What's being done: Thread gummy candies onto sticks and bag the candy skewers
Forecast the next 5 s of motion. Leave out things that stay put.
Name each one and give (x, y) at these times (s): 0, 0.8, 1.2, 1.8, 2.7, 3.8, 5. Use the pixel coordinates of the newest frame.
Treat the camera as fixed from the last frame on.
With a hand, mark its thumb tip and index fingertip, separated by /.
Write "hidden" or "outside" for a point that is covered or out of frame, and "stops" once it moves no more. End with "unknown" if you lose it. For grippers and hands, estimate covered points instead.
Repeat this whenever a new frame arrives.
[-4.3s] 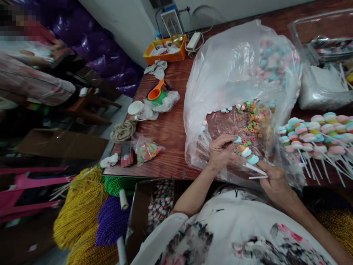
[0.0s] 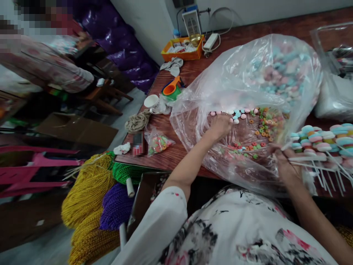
bunch of white sticks: (287, 153) (280, 149) (270, 149) (271, 158) (288, 165) (275, 160) (268, 165)
white skewer stick: hidden (265, 141) (259, 144) (261, 149) (265, 154) (264, 152) (261, 158)
blue and pink marshmallow: hidden hidden (242, 132) (247, 136) (257, 139) (266, 154) (262, 159)
orange gummy ring: hidden hidden hidden hidden hidden (254, 136) (247, 144)
left hand: (233, 123)/(232, 122) (233, 126)/(234, 129) (246, 135)/(245, 127) (251, 143)/(246, 133) (257, 145)/(259, 141) (258, 140)/(253, 135) (249, 148)/(245, 143)
right hand: (274, 153)/(268, 151) (269, 151)/(267, 151) (265, 154)/(262, 157) (269, 165)/(265, 158) (269, 163)/(263, 159) (272, 166)/(266, 162) (271, 170)/(264, 165)

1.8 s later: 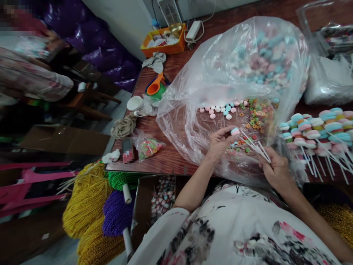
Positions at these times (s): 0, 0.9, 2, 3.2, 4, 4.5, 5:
bunch of white sticks: (261, 151) (277, 157) (266, 152) (259, 159) (259, 159) (267, 155) (275, 152)
white skewer stick: (252, 143) (255, 147) (255, 145) (252, 152) (249, 152) (254, 147) (259, 142)
blue and pink marshmallow: (235, 132) (245, 134) (257, 147) (253, 152) (249, 152) (254, 149) (259, 146)
orange gummy ring: hidden hidden (242, 130) (235, 140) (242, 148) (250, 145) (256, 143)
left hand: (239, 138)/(235, 128) (246, 140)/(247, 136) (246, 135)/(241, 129) (237, 144)/(234, 139) (240, 143)/(243, 146) (227, 120)/(228, 123) (219, 111)/(221, 110)
right hand: (260, 158)/(255, 151) (259, 157)/(253, 153) (263, 159)/(257, 155) (262, 163)/(255, 158) (256, 162)/(248, 160) unknown

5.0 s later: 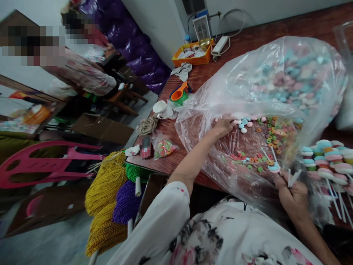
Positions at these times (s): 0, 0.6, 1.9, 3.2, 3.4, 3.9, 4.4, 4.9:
bunch of white sticks: (293, 178) (284, 181) (273, 182) (319, 181) (318, 181) (281, 183) (273, 183) (273, 185)
white skewer stick: (275, 163) (266, 166) (263, 170) (293, 163) (292, 164) (270, 169) (264, 170) (264, 171)
blue and pink marshmallow: (274, 168) (269, 170) (266, 173) (296, 167) (295, 169) (275, 174) (269, 174) (268, 174)
orange gummy ring: (271, 163) (264, 165) (261, 168) hidden hidden hidden hidden hidden
pink and white marshmallow: hidden (245, 140) (249, 153) (292, 157) (290, 159) (266, 165) (260, 166) (260, 167)
left hand: (235, 123)/(236, 122) (247, 144)/(248, 136) (249, 158)/(249, 151) (272, 144)/(272, 145) (270, 145)/(271, 145) (259, 157)/(256, 153) (247, 155)/(247, 153) (256, 166)/(252, 147)
right hand: (274, 178)/(272, 179) (273, 182)/(268, 180) (275, 186)/(267, 183) (292, 175)/(291, 186) (294, 178)/(294, 188) (281, 187)/(273, 179) (278, 188)/(269, 180) (276, 187)/(266, 178)

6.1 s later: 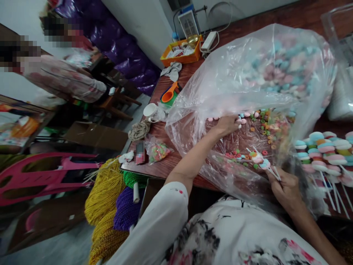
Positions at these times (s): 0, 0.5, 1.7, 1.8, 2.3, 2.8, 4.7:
bunch of white sticks: (275, 173) (279, 179) (264, 182) (255, 184) (278, 178) (268, 183) (286, 173)
white skewer stick: (261, 160) (261, 163) (253, 165) (248, 166) (256, 159) (252, 167) hidden
blue and pink marshmallow: (265, 164) (265, 168) (257, 169) (251, 171) (264, 167) (257, 172) hidden
pink and white marshmallow: (258, 158) (258, 160) (249, 161) (246, 162) (256, 159) (250, 164) hidden
pastel marshmallow: hidden (242, 140) (240, 150) (241, 148) (247, 147) (243, 156) hidden
left hand: (239, 122)/(238, 124) (245, 144)/(244, 138) (239, 155)/(241, 152) (240, 153)/(240, 149) (238, 151)/(242, 139) (242, 154)/(249, 150) (225, 120)/(225, 121)
right hand: (270, 173)/(265, 173) (271, 178)/(263, 173) (262, 182)/(253, 179) (256, 182)/(248, 179) (267, 179)/(261, 179) (264, 182)/(257, 184) (267, 173)/(261, 166)

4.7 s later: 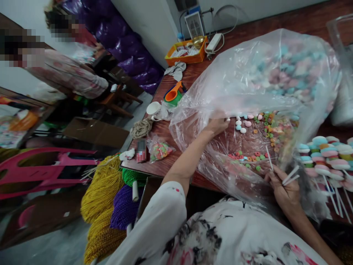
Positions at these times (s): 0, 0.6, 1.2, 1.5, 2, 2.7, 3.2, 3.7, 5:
bunch of white sticks: (290, 176) (266, 176) (265, 184) (265, 181) (264, 177) (307, 182) (304, 174) (300, 176) (268, 177)
white skewer stick: (270, 159) (256, 161) (257, 168) (258, 168) (258, 169) (285, 160) (281, 159) (278, 161) (259, 161)
white marshmallow: (228, 119) (242, 146) (245, 152) (247, 150) (248, 152) (285, 160) (281, 158) (278, 160) (258, 159)
left hand: (229, 120)/(229, 121) (243, 152)/(240, 143) (242, 156)/(246, 152) (244, 161)/(250, 156) (252, 158)/(252, 148) (264, 151)/(268, 151) (258, 133)/(259, 132) (253, 152)/(256, 156) (251, 152)/(247, 145)
right hand: (270, 175)/(265, 168) (271, 183)/(258, 168) (274, 191)/(259, 173) (270, 187)/(257, 171) (265, 183)/(254, 169) (285, 175)/(279, 176) (283, 176)/(278, 181) (281, 178)/(279, 185) (273, 184)/(261, 173)

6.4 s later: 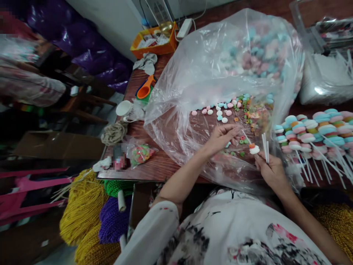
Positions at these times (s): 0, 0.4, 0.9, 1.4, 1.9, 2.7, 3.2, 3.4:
bunch of white sticks: (266, 147) (269, 150) (262, 153) (259, 155) (257, 154) (259, 162) (250, 167) (246, 168)
white skewer stick: (252, 145) (253, 146) (248, 148) (247, 149) (243, 146) (245, 151) (245, 156) (248, 158)
white marshmallow: (254, 150) (256, 151) (252, 153) (250, 154) (248, 151) (250, 157) (250, 159) (254, 160)
orange gummy ring: (252, 146) (253, 147) (249, 150) (248, 151) (244, 147) (246, 153) (246, 156) (248, 158)
blue marshmallow: hidden hidden hidden hidden (228, 129) (230, 137) (231, 144) (233, 148)
left hand: (240, 128)/(243, 131) (224, 122)/(223, 123) (222, 126)/(223, 127) (218, 108)/(219, 110) (230, 132)/(229, 126) (233, 143)/(230, 135) (229, 148)/(233, 143) (231, 151)/(235, 148)
right hand: (255, 156)/(257, 166) (256, 158)/(259, 168) (254, 161)/(257, 170) (252, 162)/(256, 170) (252, 162)/(251, 168) (255, 168)/(249, 169) (261, 172)/(250, 166) (267, 173)/(258, 168)

